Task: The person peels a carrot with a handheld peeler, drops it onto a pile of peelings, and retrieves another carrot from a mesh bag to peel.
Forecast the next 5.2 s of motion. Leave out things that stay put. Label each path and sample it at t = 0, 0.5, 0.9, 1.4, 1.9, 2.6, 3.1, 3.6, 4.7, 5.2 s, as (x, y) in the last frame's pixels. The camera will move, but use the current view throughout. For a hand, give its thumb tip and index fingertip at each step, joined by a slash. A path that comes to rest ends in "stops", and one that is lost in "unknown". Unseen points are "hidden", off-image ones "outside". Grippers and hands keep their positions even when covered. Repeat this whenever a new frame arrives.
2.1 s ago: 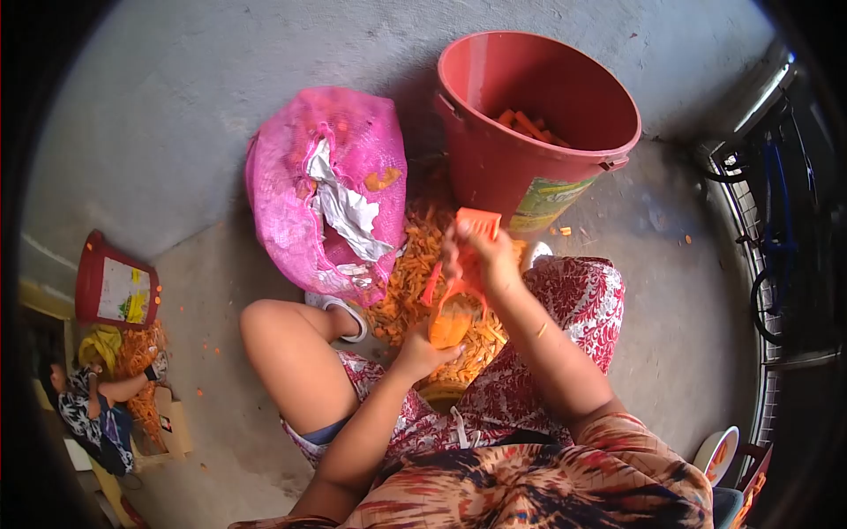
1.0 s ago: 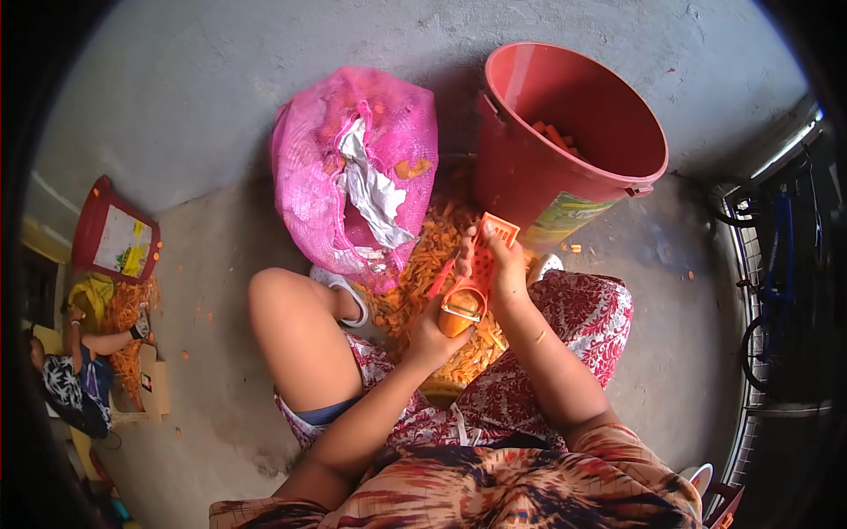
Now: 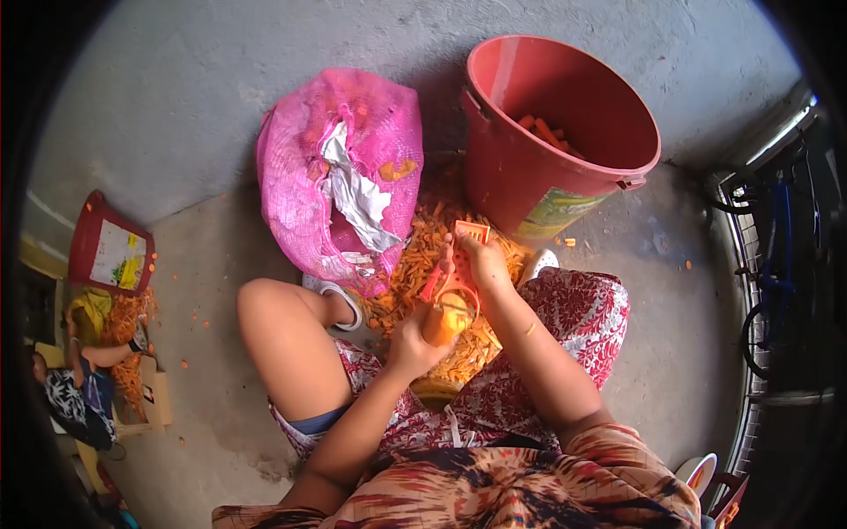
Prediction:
orange plastic peeler: (464, 264) (486, 250) (765, 480) hidden hidden (528, 456) (387, 314) (352, 268) (592, 499) (528, 329)
thick carrot: (446, 321) (438, 326) (421, 301) (493, 254) (570, 130) hidden hidden hidden hidden hidden
long tapered carrot: hidden hidden hidden hidden hidden (317, 170) (317, 170) (320, 169) (357, 238) (416, 307)
left hand: (456, 338)/(442, 310) (446, 341)/(433, 307) (439, 319)/(419, 292) (495, 283)/(483, 247) (578, 122)/(549, 52) (303, 186)/(302, 183) (295, 168)/(294, 157) (319, 176)/(311, 159) (320, 272)/(338, 227) (381, 361)/(419, 317)
right hand: (459, 229)/(451, 240) (484, 222)/(477, 231) (755, 395)/(752, 370) (609, 462)/(616, 410) (602, 498)/(607, 435) (514, 464)/(534, 376) (350, 327)/(391, 270) (320, 290)/(355, 235) (559, 458)/(590, 389) (546, 285)/(536, 283)

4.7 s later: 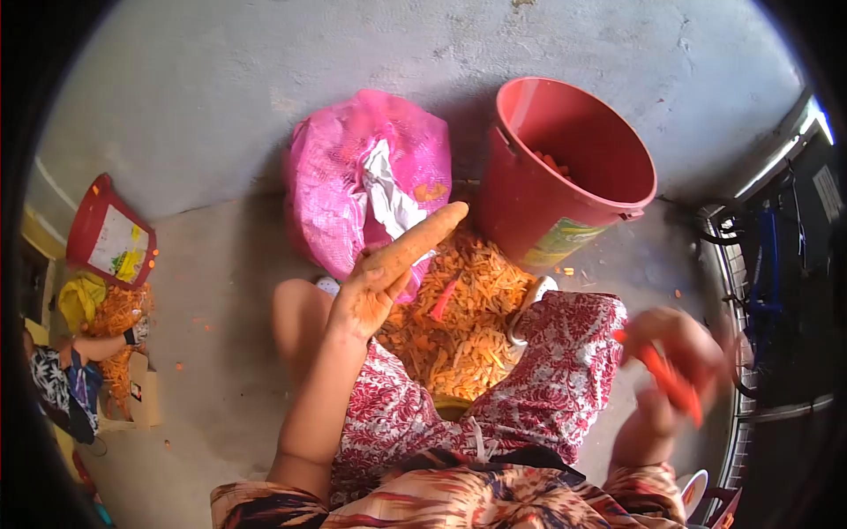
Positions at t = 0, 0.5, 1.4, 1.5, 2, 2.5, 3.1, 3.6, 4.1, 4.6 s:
orange plastic peeler: (664, 376) (560, 326) (492, 344) (492, 346) (511, 329) (504, 343) (577, 246) (487, 353) (549, 276) (490, 342)
long tapered carrot: (412, 246) (472, 305) (466, 361) (466, 365) (479, 371) (468, 350) (483, 367) (470, 375) (476, 360) (469, 372)
left hand: (386, 270)/(397, 234) (453, 345)/(479, 311) (456, 329)/(484, 330) (458, 333)/(487, 337) (467, 348)/(498, 357) (460, 342)/(486, 338) (465, 356)/(494, 367) (460, 341)/(491, 343) (466, 351)/(493, 357) (460, 342)/(488, 346)
right hand: (641, 352)/(649, 308) (576, 289)/(567, 289) (483, 325)/(526, 278) (480, 327)/(520, 286) (503, 308)/(542, 281) (492, 331)/(533, 295) (581, 226)/(609, 222) (472, 343)/(505, 310) (543, 257)/(573, 240) (482, 325)/(515, 296)

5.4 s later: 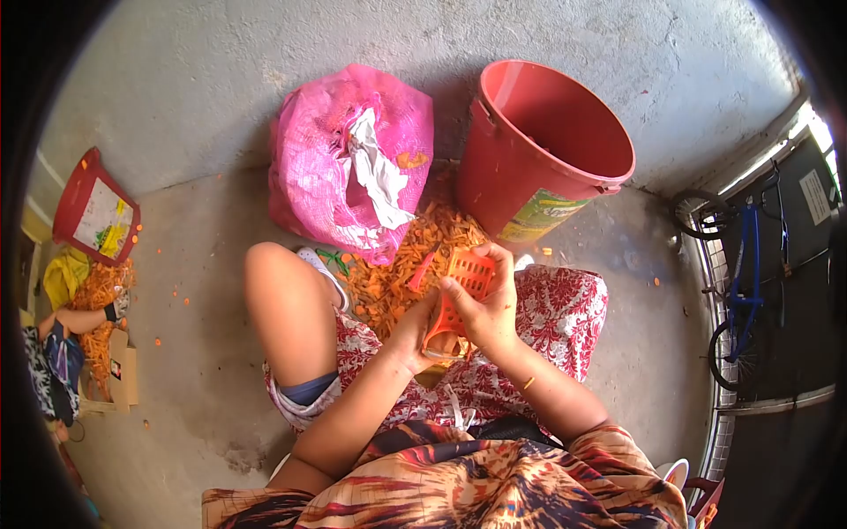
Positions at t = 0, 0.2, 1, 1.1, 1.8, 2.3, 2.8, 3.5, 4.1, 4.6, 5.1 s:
orange plastic peeler: (459, 296) (505, 233) (502, 240) (531, 213) (466, 278) (467, 277) (511, 223) (451, 299) (463, 291) (498, 225) (456, 295)
long tapered carrot: (442, 331) (453, 320) (455, 328) (458, 327) (444, 329) (435, 322) (447, 323) (435, 319) (437, 320) (453, 325) (430, 315)
left hand: (435, 285)/(462, 290) (441, 295)/(472, 306) (445, 302)/(474, 313) (448, 304)/(478, 316) (438, 293)/(467, 303) (430, 288)/(458, 294) (439, 296)/(464, 315) (427, 281)/(456, 286) (428, 284)/(456, 289) (443, 299)/(470, 319) (424, 277)/(454, 281)
right hand: (447, 279)/(479, 251) (502, 214)/(532, 202) (496, 220)/(522, 205) (530, 191)/(555, 186) (459, 258)/(489, 236) (453, 267)/(480, 237) (506, 203)/(529, 195) (439, 282)/(467, 255) (450, 278)/(476, 249) (494, 204)/(520, 191) (441, 283)/(467, 252)

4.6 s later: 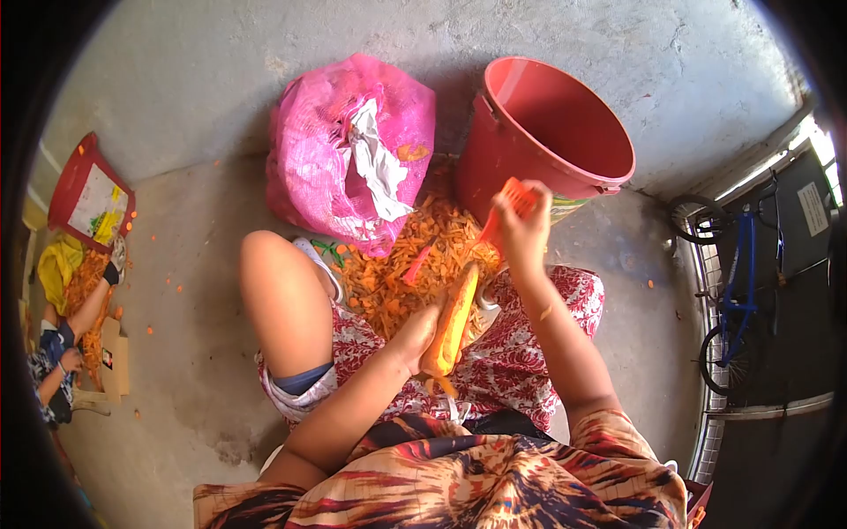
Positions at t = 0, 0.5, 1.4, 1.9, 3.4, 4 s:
orange plastic peeler: (500, 221) (458, 289) (499, 241) (502, 245) (516, 231) (443, 293)
long tapered carrot: (451, 320) (428, 309) (447, 325) (444, 324) (440, 312) (432, 333)
left hand: (442, 293)/(468, 314) (424, 270)/(453, 275) (436, 285)/(464, 301) (438, 289)/(465, 305) (433, 283)/(460, 302) (433, 280)/(459, 280)
right hand: (497, 199)/(523, 187) (443, 277)/(470, 246) (497, 219)/(524, 207) (496, 223)/(525, 205) (511, 210)/(536, 197) (430, 274)/(452, 252)

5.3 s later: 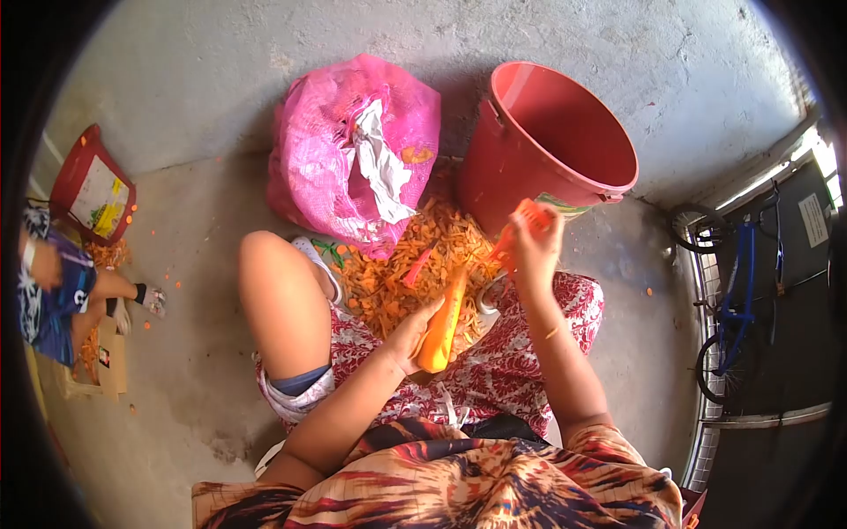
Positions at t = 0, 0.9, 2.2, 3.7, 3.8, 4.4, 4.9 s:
orange plastic peeler: (516, 234) (552, 230) (487, 260) (490, 264) (485, 260) (506, 235) (471, 252)
long tapered carrot: (443, 320) (456, 311) (451, 326) (426, 312) (429, 317) (443, 336) (437, 348)
left hand: (438, 297)/(464, 312) (463, 332)/(447, 315) (465, 336)/(458, 338) (421, 285)/(434, 294) (428, 290)/(441, 300) (443, 315)/(459, 324) (435, 304)/(458, 345)
right hand: (513, 217)/(535, 206) (556, 211)/(577, 209) (490, 228)/(506, 217) (487, 249)/(489, 248) (485, 250)/(484, 248) (507, 222)/(509, 219) (472, 238)/(471, 229)

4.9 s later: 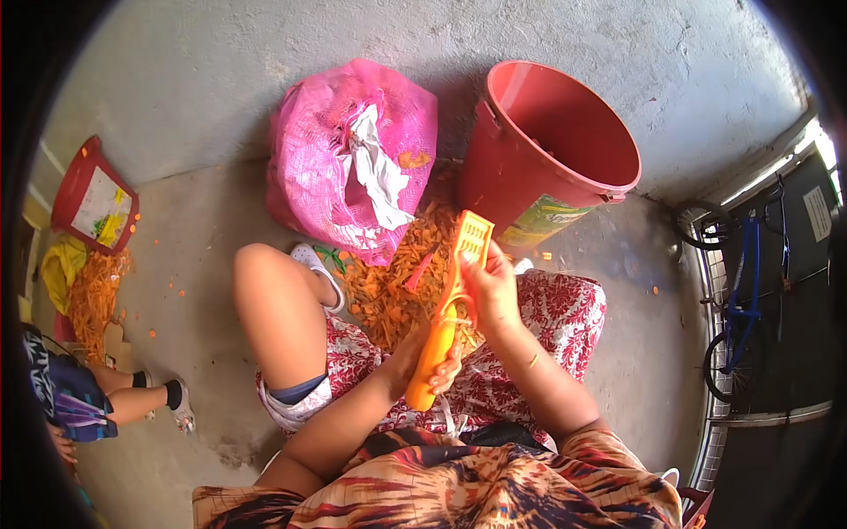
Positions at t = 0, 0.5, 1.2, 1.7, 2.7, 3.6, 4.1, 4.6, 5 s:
orange plastic peeler: (464, 261) (484, 286) (477, 290) (502, 280) (470, 277) (478, 277) (477, 278) (457, 272) (436, 265)
long tapered carrot: (431, 358) (406, 322) (444, 341) (462, 363) (449, 343) (496, 338) (545, 126) hidden hidden
left hand: (428, 315)/(452, 355) (390, 298)/(399, 301) (450, 316)/(461, 296) (457, 378)/(460, 362) (464, 353)/(459, 334) (488, 338)/(506, 332) (432, 187)/(432, 174) (327, 146)/(323, 138) (347, 153)/(339, 145)
right hand: (465, 247)/(464, 237) (482, 275)/(479, 270) (478, 283)/(467, 281) (505, 263)/(502, 267) (481, 266)/(478, 268) (481, 278)/(481, 276) (477, 273)/(480, 270) (460, 267)/(460, 263) (439, 261)/(446, 260)

